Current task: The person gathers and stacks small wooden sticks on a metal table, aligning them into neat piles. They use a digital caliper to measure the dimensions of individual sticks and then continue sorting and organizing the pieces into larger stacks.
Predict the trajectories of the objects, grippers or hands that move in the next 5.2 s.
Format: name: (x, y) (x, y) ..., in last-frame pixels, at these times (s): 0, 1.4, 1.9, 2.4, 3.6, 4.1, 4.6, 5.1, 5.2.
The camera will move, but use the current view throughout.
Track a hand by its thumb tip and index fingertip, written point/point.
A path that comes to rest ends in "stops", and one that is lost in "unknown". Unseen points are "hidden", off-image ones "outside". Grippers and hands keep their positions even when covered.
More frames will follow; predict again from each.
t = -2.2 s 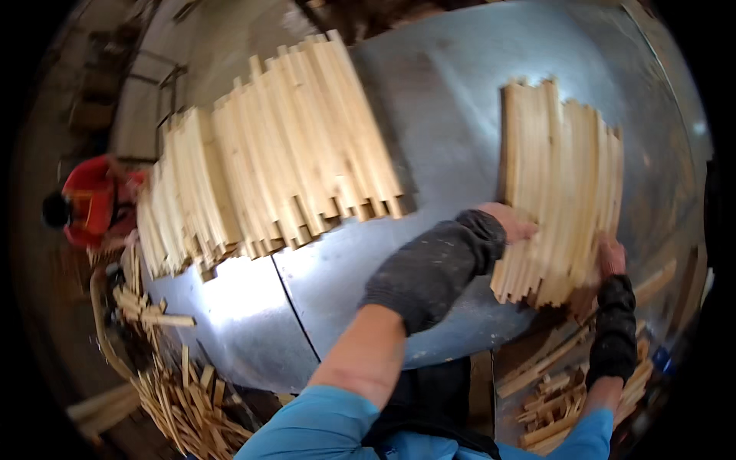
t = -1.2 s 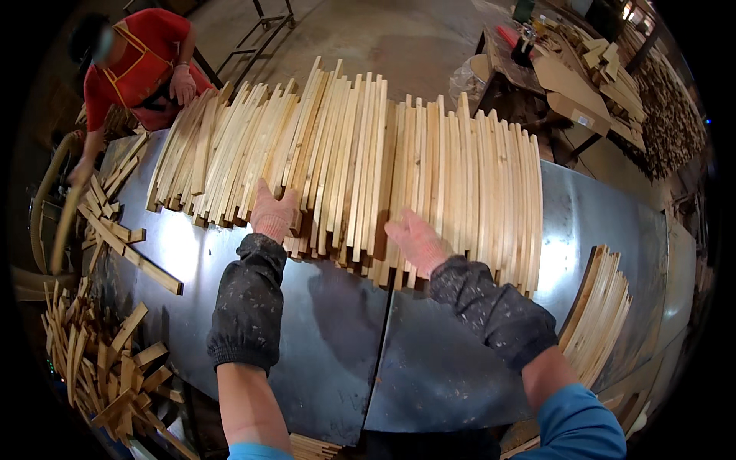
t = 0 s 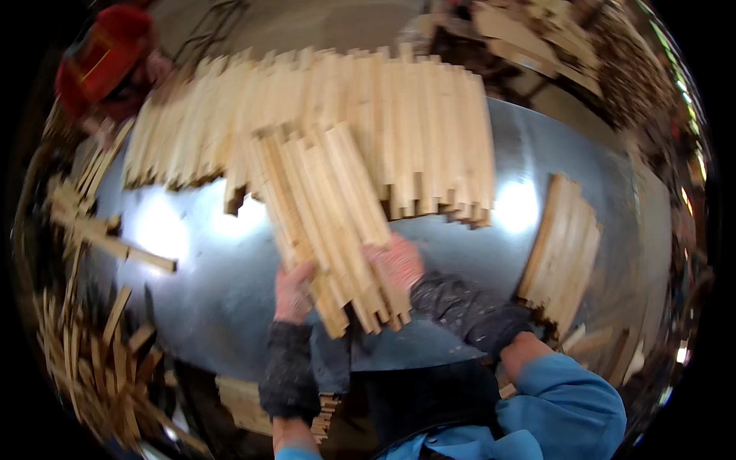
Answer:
bundle of wooden sticks: (561, 253) (561, 253) (555, 240) (548, 238) (563, 245) stops
narrow bundle of wooden sticks: (325, 224) (567, 264) (566, 262) (568, 265) (579, 262) stops
wide bundle of wooden sticks: (420, 138) (420, 138) (420, 138) (420, 138) (409, 139) (418, 136) (422, 158) (414, 278) (416, 283)
left hand: (308, 265)/(304, 252) (565, 245)/(556, 223) (549, 228)/(541, 212) (561, 243)/(548, 241) (357, 220)/(334, 217) (383, 221)/(347, 195) (380, 248)/(353, 218) (370, 366)/(342, 343) (369, 371)/(340, 348)
right hand: (367, 248)/(373, 240) (548, 291)/(547, 298) (569, 307)/(573, 312) (577, 287)/(570, 289) (476, 190)/(479, 191) (480, 170)/(489, 163) (478, 191)/(488, 186) (473, 309)/(485, 300) (470, 319)/(480, 309)

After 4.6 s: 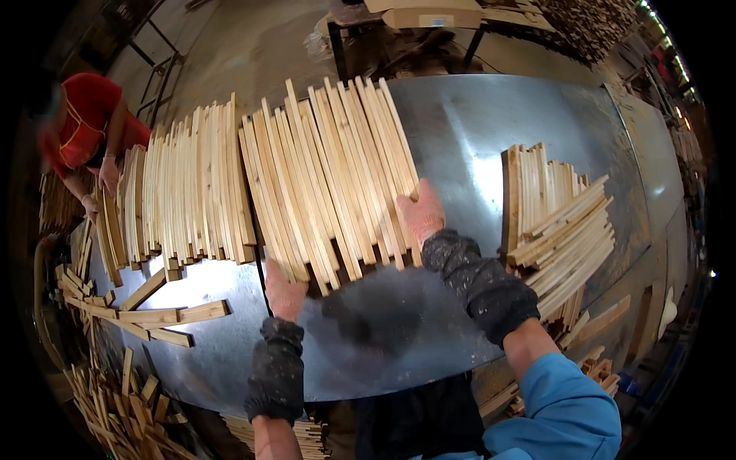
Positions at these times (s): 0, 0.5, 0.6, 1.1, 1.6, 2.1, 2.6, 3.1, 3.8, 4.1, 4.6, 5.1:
wide bundle of wooden sticks: (331, 178) (352, 313) (356, 318) (355, 328) (350, 325) (355, 325) (355, 323) (356, 314) (365, 312) (363, 319) stops
handful of curved wooden sticks: hidden hidden hidden hidden hidden hidden hidden (314, 335) (279, 318) (330, 341) (348, 341) (355, 328)
left hand: (304, 282)/(272, 258) (329, 391)/(296, 372) (330, 395)/(297, 376) (348, 401)/(315, 379) (368, 400)/(341, 378) (370, 401)/(344, 377) (352, 374)/(333, 362) (345, 369)/(324, 360) (313, 352)/(293, 340) (351, 363)/(339, 352) (368, 365)/(348, 353) (385, 356)/(374, 346)
right hand: (401, 199)/(419, 186) (426, 328)/(445, 312) (425, 338)/(442, 322) (410, 310)/(420, 288) (330, 259)/(324, 241) (312, 258)/(303, 239) (309, 262)/(306, 233) (290, 288)/(285, 251) (429, 332)/(437, 309) (409, 268)/(408, 246) (390, 232)/(380, 207) (390, 231)/(379, 217)

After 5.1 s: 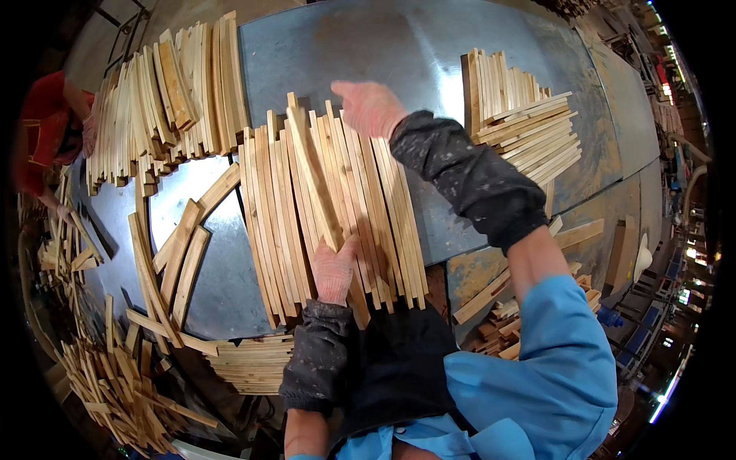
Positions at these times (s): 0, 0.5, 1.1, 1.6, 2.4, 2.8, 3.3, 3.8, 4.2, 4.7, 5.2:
handful of curved wooden sticks: (324, 213) (316, 183) (294, 254) (323, 182) (249, 296) (264, 293) (278, 288) (280, 288) (278, 285) (222, 328) (211, 400)
left hand: (357, 239)/(346, 234) (351, 232)/(337, 222) (333, 286)/(318, 279) (354, 234)/(322, 207) (279, 314)/(264, 300) (292, 312)/(279, 297) (304, 312)/(282, 290) (304, 312)/(281, 290) (307, 305)/(286, 285) (263, 333)/(257, 319) (217, 399)/(215, 391)
right hand: (353, 109)/(342, 98) (296, 49)/(298, 46) (324, 109)/(327, 99) (285, 26)/outside (426, 199)/(425, 196) (412, 267)/(422, 248) (404, 284)/(412, 255) (405, 286)/(412, 256) (378, 300)/(380, 265) (324, 353)/(294, 310) (280, 356)/(259, 322)

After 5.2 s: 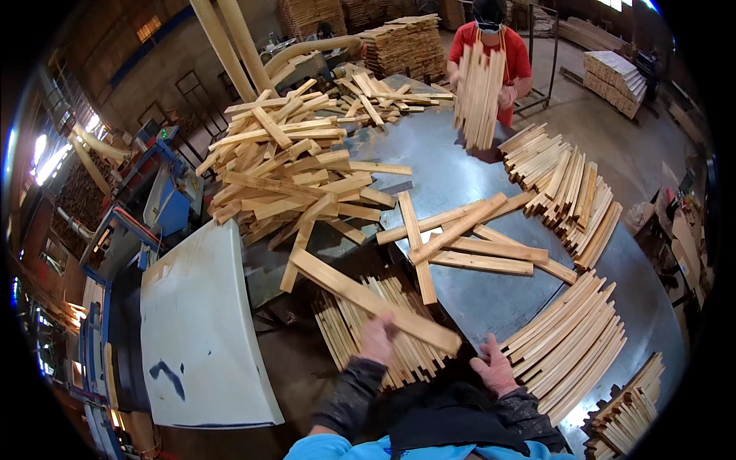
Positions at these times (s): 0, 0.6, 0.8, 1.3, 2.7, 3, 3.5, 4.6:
wide bundle of wooden sticks: (563, 343) (563, 343) (563, 343) (563, 343) (568, 362) (553, 347) (473, 418) (284, 384)
left hand: (384, 311)/(389, 307) (416, 272)/(426, 276) (463, 331)/(463, 335) (516, 315)/(512, 297) (541, 359)/(533, 332) (510, 366)/(504, 331) outside/(391, 434) (247, 400)/(220, 382)
right hand: (470, 365)/(489, 338) (472, 391)/(487, 377) (489, 402)/(504, 391) (571, 410)/(581, 410) (580, 401)/(579, 394) (581, 381)/(579, 365) (546, 409)/(538, 379) (335, 386)/(335, 361)

